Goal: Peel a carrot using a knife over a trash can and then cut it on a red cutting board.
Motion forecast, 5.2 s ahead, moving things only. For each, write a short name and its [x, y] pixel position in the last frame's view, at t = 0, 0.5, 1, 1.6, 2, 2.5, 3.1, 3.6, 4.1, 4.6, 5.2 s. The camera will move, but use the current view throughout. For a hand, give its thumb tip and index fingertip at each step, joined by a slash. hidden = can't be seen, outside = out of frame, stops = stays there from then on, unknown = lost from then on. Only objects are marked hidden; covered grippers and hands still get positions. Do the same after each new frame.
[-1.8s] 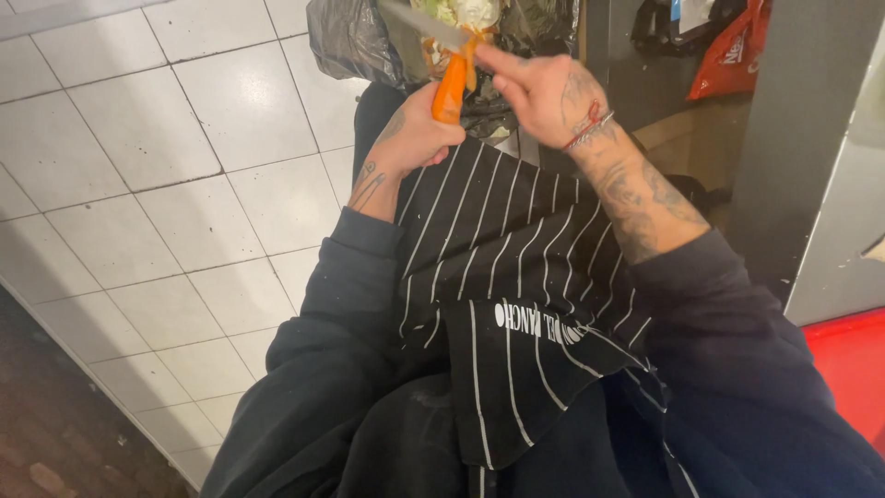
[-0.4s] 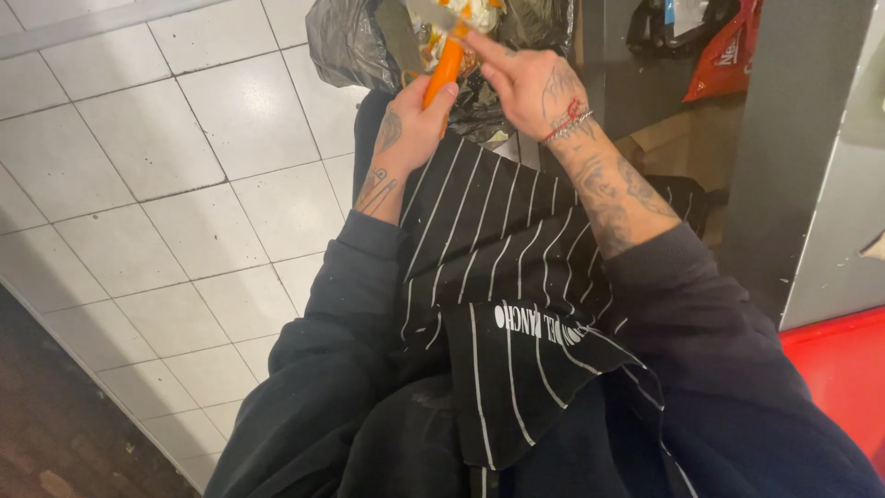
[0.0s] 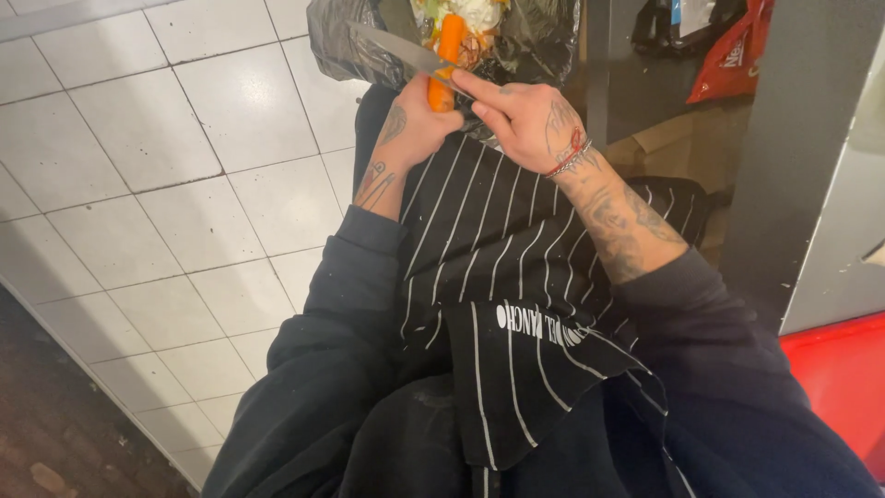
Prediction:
long orange carrot: [447, 64] [450, 70] [468, 96] [451, 94] [462, 95] [455, 95] [444, 98] [441, 93] [445, 90] [431, 82] [452, 79]
black-handled kitchen knife: [426, 61] [440, 54] [493, 37] [474, 56] [435, 97] [439, 87] [434, 82] [427, 75] [453, 30] [475, 41] [426, 93]
left hand: [458, 113]/[448, 81] [459, 118]/[447, 79] [461, 113]/[453, 87] [472, 110]/[468, 79] [471, 129]/[476, 118] [467, 127]/[470, 99] [458, 123]/[460, 90] [454, 120]/[458, 95] [457, 122]/[449, 68] [454, 105]/[440, 56] [462, 123]/[452, 53]
right hand: [477, 103]/[457, 67] [486, 99]/[467, 63] [507, 70]/[499, 26] [515, 102]/[505, 59] [492, 144]/[471, 107] [489, 129]/[468, 91] [479, 128]/[458, 91] [469, 119]/[448, 86] [495, 86]/[479, 47] [508, 79]/[502, 45] [475, 138]/[455, 100]

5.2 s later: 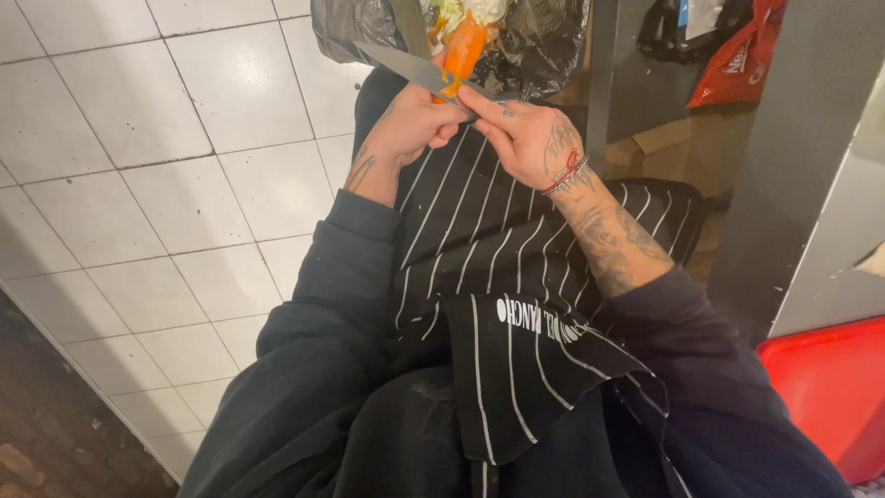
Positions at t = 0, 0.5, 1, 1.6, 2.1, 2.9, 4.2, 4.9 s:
long orange carrot: [456, 66] [454, 66] [455, 67] [445, 70] [442, 69] [432, 49] [466, 75] [447, 66]
black-handled kitchen knife: [431, 77] [429, 66] [437, 49] [428, 43] [434, 45] [499, 19] [461, 15] [438, 82]
left hand: [465, 112]/[458, 39] [463, 118]/[466, 70] [462, 113]/[465, 63] [456, 107]/[454, 57] [453, 107]/[446, 45] [442, 73]/[424, 34] [459, 115]/[452, 69] [459, 112]/[461, 82]
right hand: [478, 126]/[460, 86] [482, 118]/[464, 77] [483, 99]/[470, 60] [474, 97]/[464, 53] [472, 92]/[479, 61] [516, 58]/[517, 14] [495, 78]/[487, 40] [492, 132]/[477, 92]

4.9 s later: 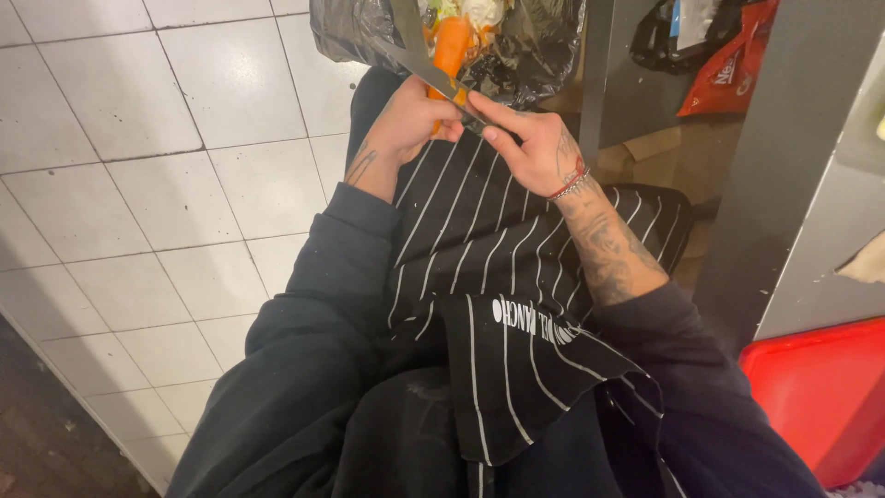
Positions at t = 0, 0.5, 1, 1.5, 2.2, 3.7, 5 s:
long orange carrot: [445, 66] [460, 70] [468, 90] [465, 87] [460, 82] [449, 73] [448, 63]
black-handled kitchen knife: [437, 80] [440, 88] [498, 32] [453, 58] [447, 41] [441, 34] [461, 50]
left hand: [456, 112]/[459, 83] [457, 127]/[452, 44] [476, 122]/[466, 58] [472, 124]/[470, 67] [471, 119]/[470, 68] [454, 100]/[460, 60] [450, 100]/[454, 54]
right hand: [489, 133]/[476, 92] [488, 140]/[473, 97] [523, 79]/[522, 38] [502, 111]/[493, 70] [496, 107]/[487, 64] [487, 84]/[475, 42] [507, 100]/[504, 54]

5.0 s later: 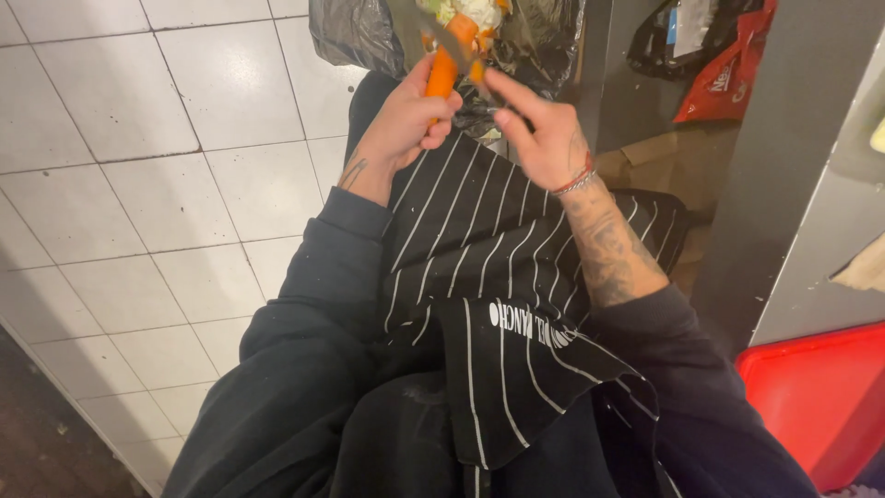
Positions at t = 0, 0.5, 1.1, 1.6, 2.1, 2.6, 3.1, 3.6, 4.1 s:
long orange carrot: [445, 66] [457, 68] [454, 80] [438, 71] [449, 91] [450, 89] [454, 89] [447, 90] [444, 89]
black-handled kitchen knife: [459, 54] [438, 86] [446, 38] [488, 36] [434, 75] [486, 39] [485, 43] [446, 51] [488, 28]
left hand: [447, 103]/[452, 57] [459, 129]/[444, 40] [453, 132]/[444, 48] [431, 75]/[436, 56] [454, 115]/[458, 76] [457, 112]/[457, 67] [451, 106]/[460, 96] [441, 74]/[456, 80] [438, 88]/[450, 88]
right hand: [505, 104]/[501, 58] [487, 138]/[473, 97] [490, 93]/[480, 50] [510, 82]/[509, 42] [479, 129]/[468, 86] [509, 81]/[506, 50] [501, 92]/[500, 53] [485, 111]/[482, 69] [510, 71]/[509, 30]

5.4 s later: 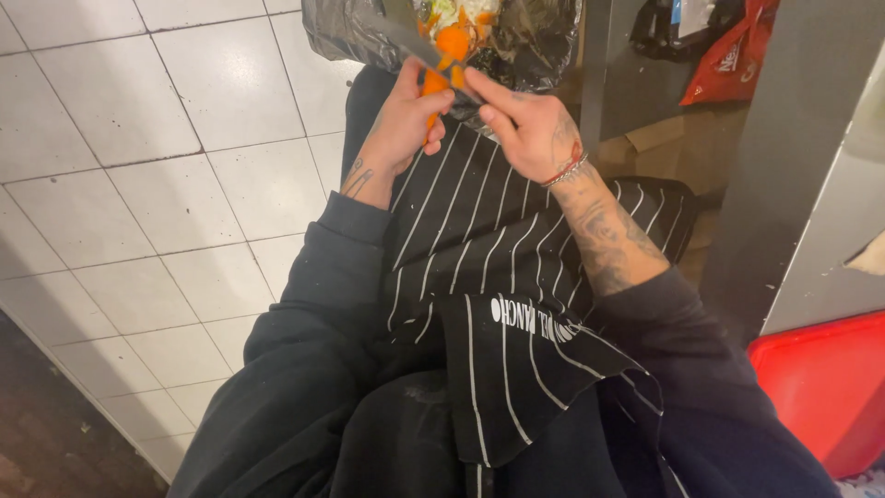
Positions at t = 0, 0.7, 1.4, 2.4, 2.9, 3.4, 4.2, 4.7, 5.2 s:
long orange carrot: [438, 80] [431, 47] [438, 14] [458, 88] [451, 84] [421, 78] [447, 73] [440, 86] [438, 87]
black-handled kitchen knife: [431, 58] [495, 30] [535, 63] [544, 78] [462, 61] [512, 48] [522, 69] [454, 61] [491, 33]
left hand: [447, 96]/[440, 57] [441, 77]/[423, 31] [444, 24]/outside [474, 94]/[464, 36] [469, 89]/[458, 23] [427, 65]/[435, 49] [430, 38]/[459, 32] [457, 69]/[462, 54] [448, 71]/[459, 52]
right hand: [488, 105]/[474, 65] [512, 70]/[517, 10] [541, 140]/[560, 91] [553, 136]/[555, 113] [489, 126]/[483, 77] [518, 78]/[523, 30] [513, 101]/[490, 113] [487, 99]/[507, 100] [508, 52]/[527, 70]

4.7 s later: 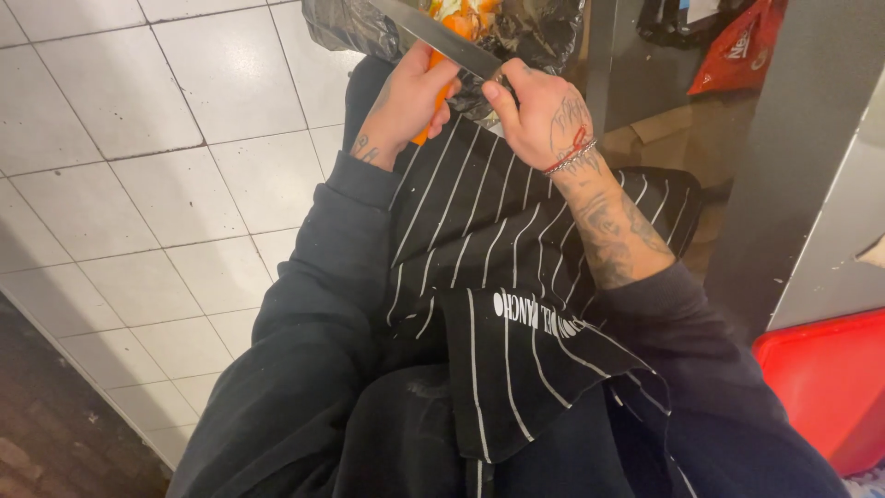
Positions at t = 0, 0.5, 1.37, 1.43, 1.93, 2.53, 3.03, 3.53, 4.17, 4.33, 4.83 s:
long orange carrot: [440, 75] [437, 76] [440, 51] [468, 42] [761, 390] [740, 497] [746, 484] [759, 495] stops
black-handled kitchen knife: [454, 47] [491, 19] [579, 96] [605, 100] [822, 372] outside outside [764, 460] [452, 205] [429, 283] [448, 109]
pale orange carrot: hidden hidden hidden hidden hidden hidden outside outside outside outside [459, 81]
left hand: [456, 56]/[462, 41] [447, 58]/[459, 39] [428, 12]/[483, 29] [453, 16]/[497, 26] [751, 376]/[805, 398] outside outside outside outside outside [464, 121]/[469, 68]
right hand: [487, 87]/[507, 88] [509, 38]/[529, 57] [573, 150]/[550, 163] [587, 171]/[566, 179] [734, 390]/[756, 367] [708, 493]/outside [710, 483]/outside [710, 471]/[707, 466] [388, 349]/[438, 328] [421, 377]/[461, 361] [485, 170]/[496, 170]

